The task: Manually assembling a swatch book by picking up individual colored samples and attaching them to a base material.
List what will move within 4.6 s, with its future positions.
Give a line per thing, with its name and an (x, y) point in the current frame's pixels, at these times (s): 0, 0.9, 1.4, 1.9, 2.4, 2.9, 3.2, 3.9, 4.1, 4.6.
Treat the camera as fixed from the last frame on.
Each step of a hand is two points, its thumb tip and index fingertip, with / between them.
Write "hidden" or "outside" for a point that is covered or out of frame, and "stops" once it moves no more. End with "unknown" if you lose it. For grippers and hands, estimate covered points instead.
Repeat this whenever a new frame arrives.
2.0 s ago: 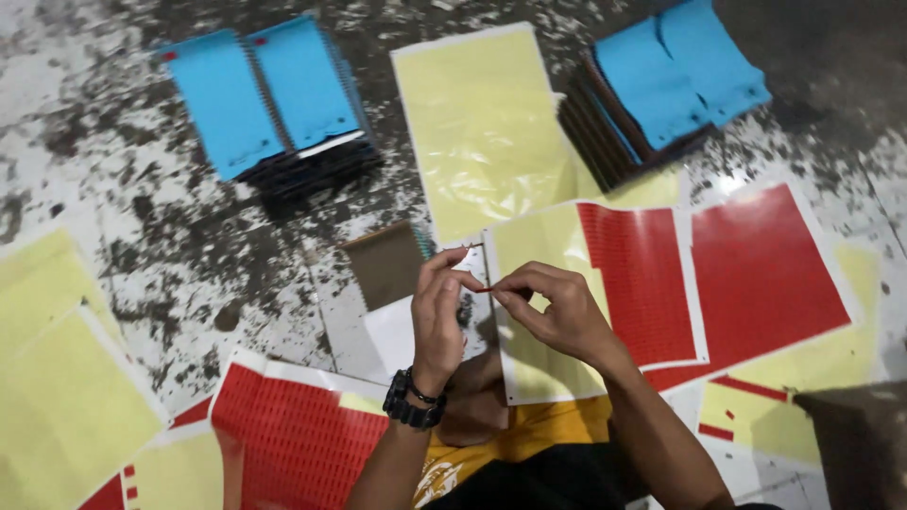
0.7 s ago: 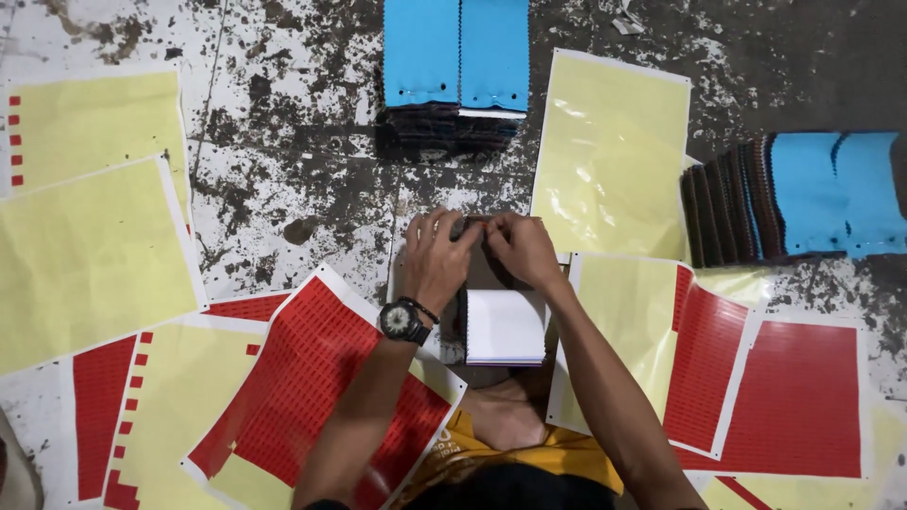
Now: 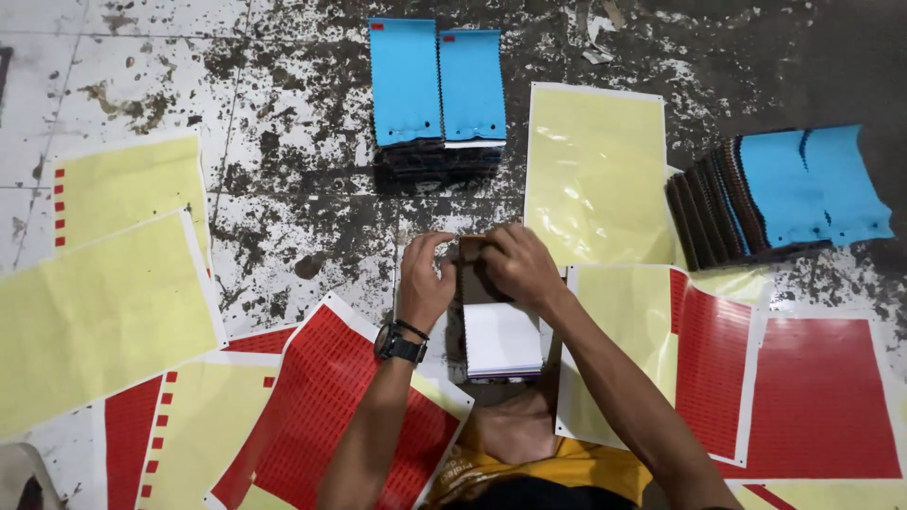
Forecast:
small red sticker: hidden hidden hidden hidden hidden hidden hidden (453, 256) (466, 260) (474, 254)
left hand: (440, 261)/(451, 234) (444, 271)/(458, 255) (457, 263)/(470, 252) (432, 259)/(440, 237) (456, 265)/(466, 237) (442, 265)/(456, 253) (452, 259)/(467, 249) (439, 255)/(440, 231) (456, 258)/(455, 232) (451, 263)/(465, 240)
right hand: (482, 255)/(486, 256) (484, 256)/(482, 255) (492, 255)/(491, 237) (487, 253)/(496, 257) (482, 266)/(481, 262) (481, 253)/(480, 252) (482, 254)/(483, 249) (489, 286)/(488, 270) (486, 269)/(482, 264) (484, 260)/(482, 258)

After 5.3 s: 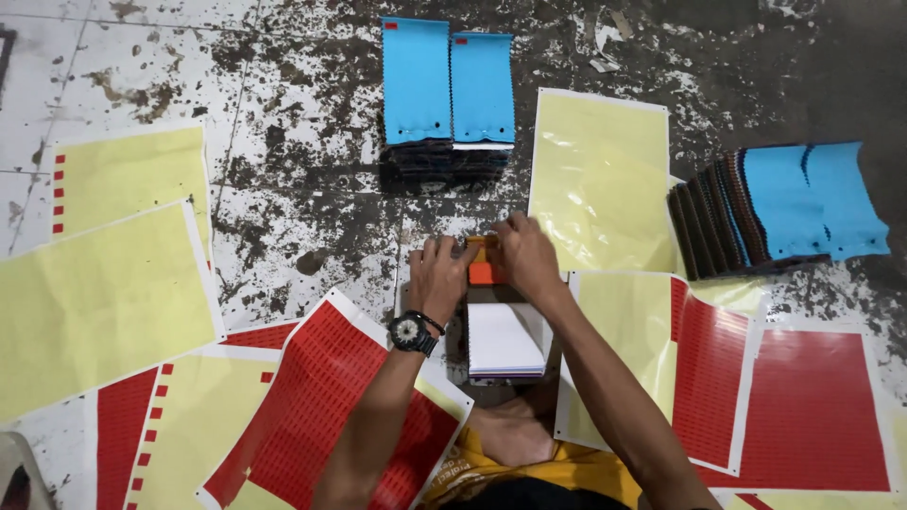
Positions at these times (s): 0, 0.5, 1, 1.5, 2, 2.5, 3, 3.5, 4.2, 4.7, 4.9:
small red sticker: hidden (439, 294) (466, 285) (477, 252) hidden hidden hidden hidden hidden hidden hidden
left hand: (460, 258)/(475, 249) (438, 254)/(452, 236) (467, 244)/(473, 232) (446, 264)/(459, 260) (459, 262)/(472, 251) (459, 260)/(468, 256) (447, 260)/(464, 247) (455, 234)/(461, 227) (447, 221)/(451, 211) (454, 254)/(457, 241) (460, 258)/(462, 240)
right hand: (495, 253)/(496, 233) (494, 261)/(498, 256) (479, 287)/(475, 283) (486, 256)/(487, 258) (487, 257)/(486, 254) (486, 255)/(484, 254) (495, 249)/(498, 246) (500, 253)/(502, 256) (481, 277)/(476, 275) (486, 260)/(484, 259) (484, 260)/(482, 259)

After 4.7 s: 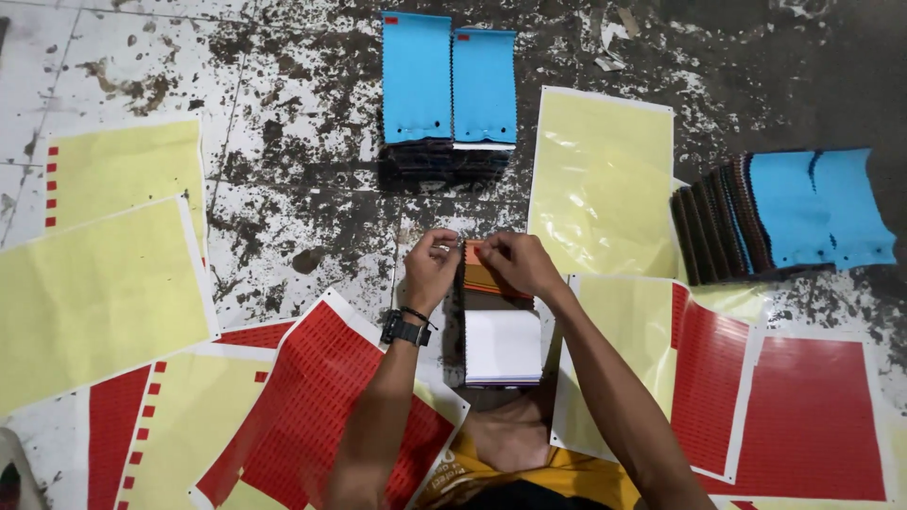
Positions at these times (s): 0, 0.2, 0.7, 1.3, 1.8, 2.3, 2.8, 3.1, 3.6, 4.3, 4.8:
swatch book with colored fabric samples: (502, 313) (499, 314) (498, 313) (495, 306) (500, 308) (491, 307) (487, 305) (489, 300) (475, 299) stops
left hand: (453, 250)/(457, 236) (459, 254)/(461, 235) (469, 254)/(462, 237) (467, 235)/(475, 241) (461, 234)/(465, 264) (460, 243)/(467, 258) (466, 251)/(464, 253) (500, 251)/(500, 246) (621, 355)/(626, 333) (627, 347)/(625, 341) (617, 352)/(619, 330)
right hand: (486, 257)/(483, 255) (483, 256)/(481, 255) (494, 253)/(492, 236) (496, 286)/(497, 272) (492, 275)/(486, 245) (505, 313)/(495, 292) (481, 382)/(478, 352) (580, 315)/(589, 285) (618, 337)/(630, 342) (614, 360)/(623, 345) (616, 352)/(622, 353)

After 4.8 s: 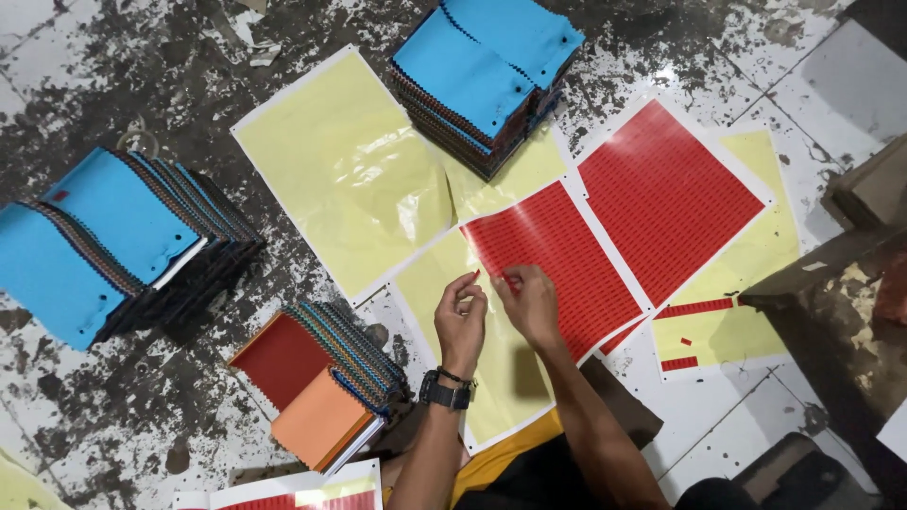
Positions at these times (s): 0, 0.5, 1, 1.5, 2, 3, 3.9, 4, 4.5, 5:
small red sticker: (476, 273) (472, 265) (460, 253) (450, 246) (442, 249) (412, 257) (409, 266) (406, 264) (401, 270) (393, 272)
small red sticker: hidden hidden (487, 277) (461, 255) (450, 255) (421, 262) (424, 267) (421, 263) (419, 267) (409, 269)
small red sticker: hidden hidden hidden (486, 275) (471, 277) (446, 270) (445, 278) (443, 271) (439, 277) (430, 274)
small red sticker: hidden hidden hidden hidden hidden (459, 282) (450, 291) (451, 282) (447, 286) (439, 285)
small red sticker: hidden hidden hidden hidden hidden (487, 260) (433, 322) (431, 317) (429, 317) (417, 323)
left hand: (482, 299)/(473, 275) (483, 298)/(470, 270) (485, 282)/(456, 256) (488, 284)/(447, 247) (473, 284)/(438, 252) (423, 272)/(411, 259) (406, 280)/(409, 268) (400, 280)/(405, 267) (391, 285)/(399, 270) (383, 287)/(391, 272)
right hand: (497, 284)/(506, 277) (498, 277)/(504, 272) (501, 277)/(509, 261) (490, 291)/(491, 272) (488, 274)/(494, 266) (478, 274)/(485, 267) (484, 259)/(490, 253) (477, 270)/(482, 266) (486, 251)/(497, 245) (467, 265)/(473, 257)

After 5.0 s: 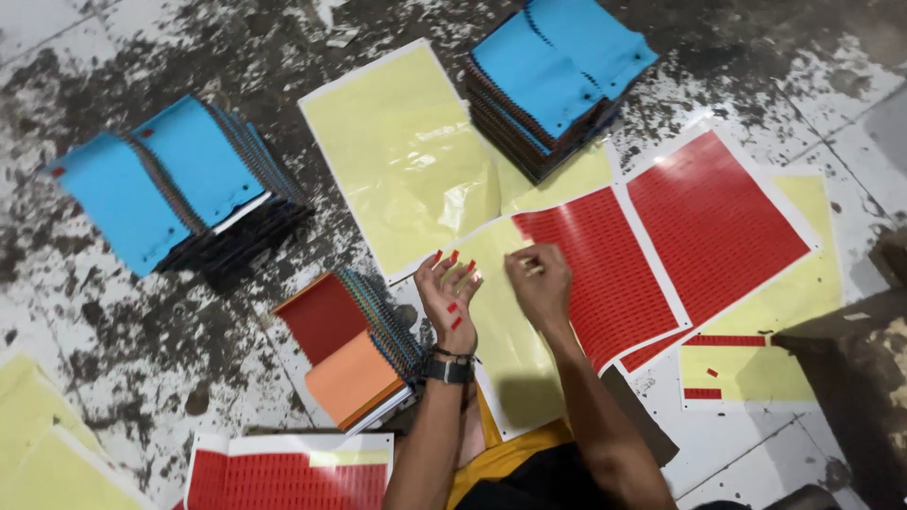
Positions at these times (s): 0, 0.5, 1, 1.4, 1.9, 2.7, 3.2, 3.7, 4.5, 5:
swatch book with colored fabric samples: (342, 351) (342, 351) (342, 351) (352, 335) (374, 324) (386, 321) (381, 318) (374, 321) (387, 314) (377, 319)
small red sticker: (453, 255) (374, 248) (295, 297) hidden hidden hidden hidden hidden hidden hidden
small red sticker: (452, 307) (384, 334) hidden hidden hidden hidden hidden hidden hidden hidden
small red sticker: (456, 323) (392, 363) (328, 402) hidden hidden hidden hidden hidden hidden hidden
small red sticker: hidden (388, 355) (327, 394) hidden hidden hidden hidden hidden hidden hidden
left hand: (427, 267)/(436, 256) (348, 270)/(382, 257) (284, 320)/(325, 306) (282, 337)/(280, 321) (294, 326)/(299, 309) (319, 316)/(318, 289) (300, 320)/(272, 289) (306, 317)/(286, 286) (310, 309)/(315, 286) (280, 322)/(255, 292)
right hand: (508, 262)/(514, 256) (431, 294)/(432, 276) (328, 328)/(323, 325) (309, 302)/(312, 295) (331, 288)/(332, 287) (341, 276)/(332, 267) (348, 297)/(344, 289) (324, 292)/(325, 288) (348, 267)/(334, 255) (342, 292)/(343, 286)

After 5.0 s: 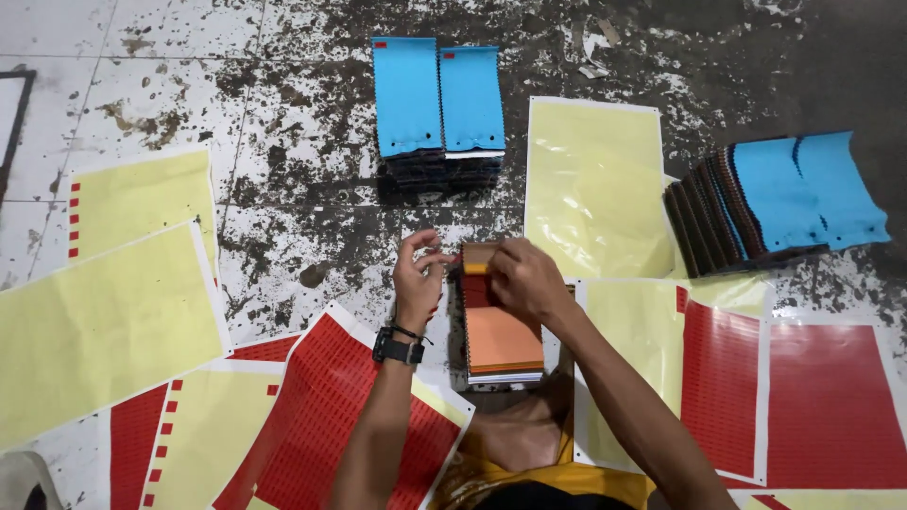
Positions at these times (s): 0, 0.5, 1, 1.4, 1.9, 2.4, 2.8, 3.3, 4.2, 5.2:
small red sticker: hidden hidden hidden hidden hidden (443, 299) hidden hidden (442, 294) (468, 261)
left hand: (433, 267)/(434, 231) (452, 273)/(456, 241) (442, 271)/(455, 251) (450, 266)/(464, 256) (432, 265)/(453, 253) (450, 266)/(452, 245) (472, 272)/(482, 253) (444, 271)/(460, 262) (442, 269)/(452, 246) (438, 259)/(444, 252)
right hand: (492, 273)/(498, 269) (481, 275)/(479, 271) (481, 261)/(482, 264) (475, 258)/(478, 264) (482, 258)/(488, 254) (482, 272)/(478, 267) (477, 267)/(478, 265) (482, 260)/(481, 262) (487, 266)/(491, 266) (477, 267)/(477, 268)

